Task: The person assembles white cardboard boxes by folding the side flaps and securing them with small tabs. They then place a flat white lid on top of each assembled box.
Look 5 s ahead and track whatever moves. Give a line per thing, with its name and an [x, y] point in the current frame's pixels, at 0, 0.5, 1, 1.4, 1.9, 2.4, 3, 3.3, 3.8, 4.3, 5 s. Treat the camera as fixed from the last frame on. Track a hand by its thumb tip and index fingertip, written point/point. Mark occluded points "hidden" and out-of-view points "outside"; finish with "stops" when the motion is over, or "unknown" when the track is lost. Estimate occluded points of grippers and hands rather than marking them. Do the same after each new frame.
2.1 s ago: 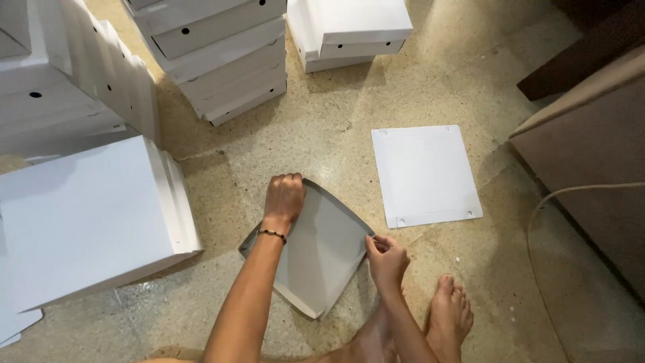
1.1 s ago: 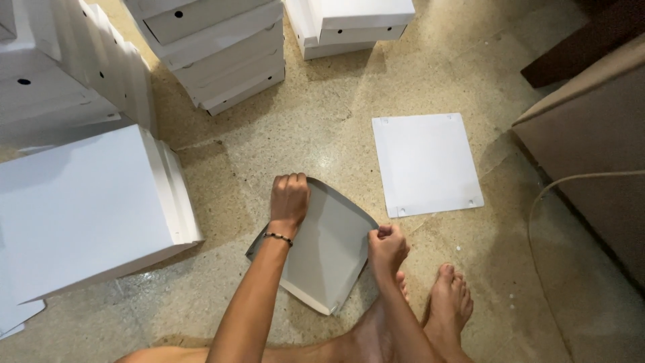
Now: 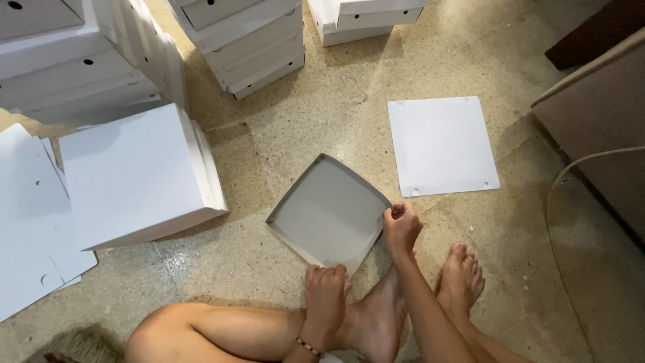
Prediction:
shallow white cardboard lid with gray inside: [330, 216] [322, 202] [314, 201] [305, 210] [305, 207] [345, 191] [449, 162] [434, 158] stops
white and gray cardboard box blank with holes: [24, 222] [24, 222] [24, 222] [24, 222] [24, 222] [24, 222] [24, 222] [24, 222] [24, 222] [24, 222] outside
left hand: [349, 286]/[344, 280] [345, 270]/[347, 254] [331, 268]/[343, 257] [333, 272]/[345, 260] [339, 269]/[342, 257] [364, 246]/[348, 257] [413, 194]/[410, 195] [406, 211]/[392, 204] outside outside outside
right hand: [389, 211]/[391, 209] [355, 259]/[350, 261] [346, 260]/[340, 263] [345, 262]/[339, 265] [352, 260]/[339, 258] [378, 240]/[368, 240] [456, 254]/[449, 261] [379, 236]/[356, 239] [333, 226]/[324, 232] [44, 310]/[27, 293] [18, 295]/[10, 288]

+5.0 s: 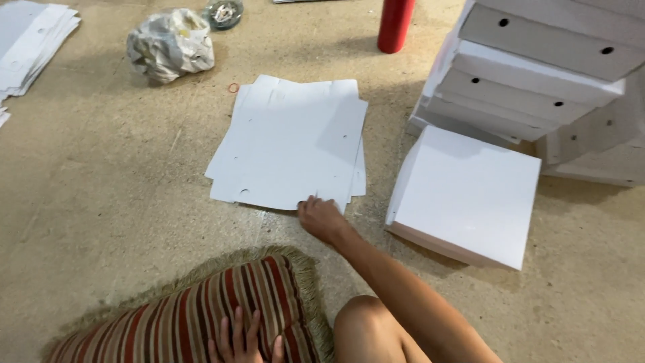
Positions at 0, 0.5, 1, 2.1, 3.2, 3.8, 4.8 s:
white and gray cardboard box blank with holes: [289, 144] [300, 84] outside outside outside outside outside
left hand: [279, 338]/[256, 314] [283, 342]/[263, 317] outside [547, 343]/[538, 321] outside outside outside
right hand: [314, 214]/[311, 205] [373, 51]/[352, 55] outside outside outside outside outside

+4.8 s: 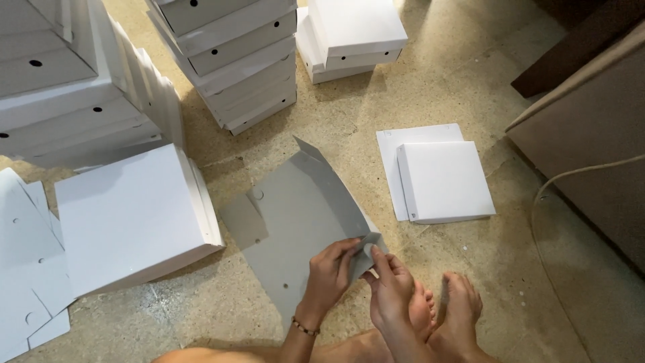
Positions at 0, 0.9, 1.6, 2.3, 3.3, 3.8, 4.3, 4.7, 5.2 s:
white and gray cardboard box blank with holes: [302, 232] [303, 234] [303, 234] [302, 233] [308, 260] [320, 217] [307, 217] stops
left hand: [350, 254]/[358, 242] [363, 266]/[366, 251] [363, 264]/[365, 251] [365, 262]/[367, 247] [362, 295]/[376, 285] [272, 265]/[281, 253] [351, 283]/[352, 248] [351, 268]/[343, 241] [348, 267]/[340, 246]
right hand: [377, 252]/[371, 256] [380, 254]/[374, 260] [376, 256]/[372, 252] [382, 257]/[383, 250] [385, 249]/[397, 243] [384, 256]/[406, 235] [359, 269]/[368, 247] [375, 255]/[376, 245] [375, 254]/[372, 255]

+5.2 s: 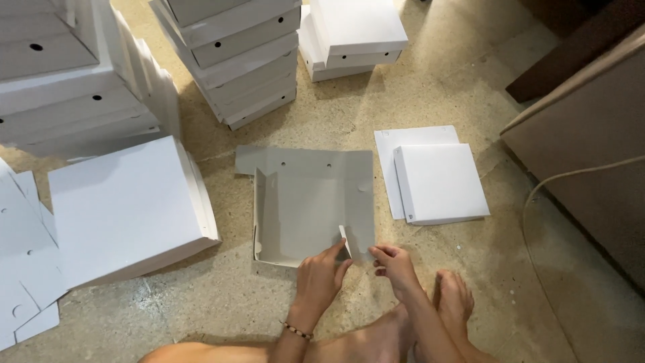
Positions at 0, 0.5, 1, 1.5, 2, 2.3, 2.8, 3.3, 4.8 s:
white and gray cardboard box blank with holes: [305, 212] [310, 213] [310, 212] [310, 211] [287, 207] [291, 209] [313, 228] [325, 220] [302, 225]
left hand: [347, 262]/[340, 241] [347, 266]/[345, 243] [349, 269]/[349, 243] [347, 274]/[343, 241] [343, 272]/[342, 256] [345, 270]/[342, 251] [330, 298]/[346, 281] [309, 289]/[329, 258] [343, 260]/[343, 255]
right hand: [373, 250]/[370, 252] [359, 255]/[361, 241] [355, 256]/[360, 244] [354, 261]/[357, 248] [347, 263]/[350, 249] [348, 265]/[345, 249] [360, 261]/[357, 268] [396, 245]/[415, 234] [360, 258]/[371, 259]

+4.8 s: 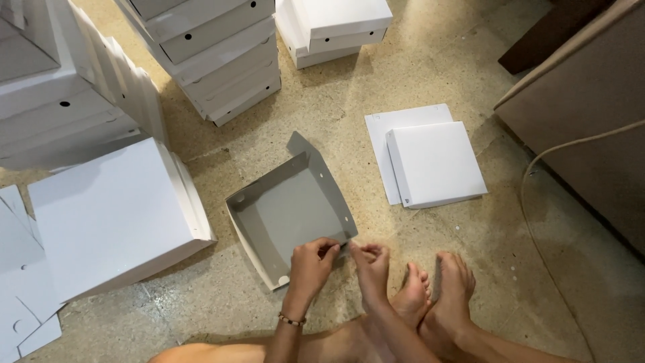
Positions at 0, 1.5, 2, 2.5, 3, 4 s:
white and gray cardboard box blank with holes: [292, 217] [289, 219] [287, 227] [305, 226] [286, 233] [277, 234]
left hand: [336, 250]/[336, 244] [331, 258]/[341, 245] [334, 275]/[335, 269] [272, 276]/[282, 255] [349, 251]/[346, 226] [318, 244]/[316, 233]
right hand: [354, 246]/[365, 246] [341, 254]/[337, 262] [337, 266]/[350, 260] [380, 238]/[390, 221] [350, 261]/[363, 234] [335, 305]/[309, 285]

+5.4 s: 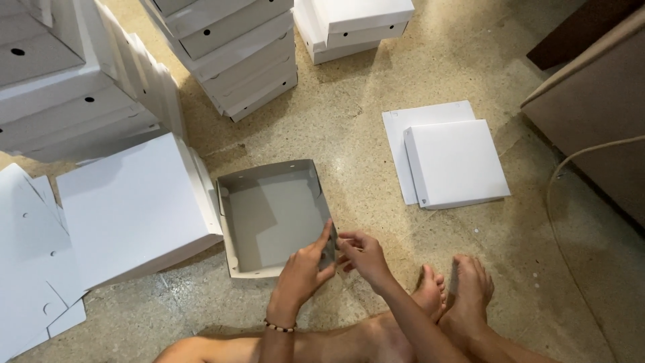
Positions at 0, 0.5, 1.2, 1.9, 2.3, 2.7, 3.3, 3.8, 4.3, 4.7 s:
white and gray cardboard box blank with holes: [276, 220] [276, 221] [276, 220] [278, 220] [277, 220] [272, 222] [275, 227] [279, 229] [302, 222] [311, 252]
left hand: [330, 270]/[329, 220] [319, 256]/[320, 228] [323, 257]/[324, 228] [328, 256]/[326, 240] [325, 251]/[326, 247] [325, 252]/[322, 241] [332, 257]/[327, 243] [337, 255]/[337, 248] [285, 232]/[280, 218] [264, 244]/[245, 228]
right hand: [339, 243]/[338, 238] [339, 244]/[330, 244] [332, 241]/[328, 246] [334, 242]/[327, 246] [335, 242]/[329, 246] [339, 246]/[337, 241] [339, 255]/[339, 244] [343, 255]/[342, 240] [348, 233]/[366, 214] [362, 244]/[358, 220]

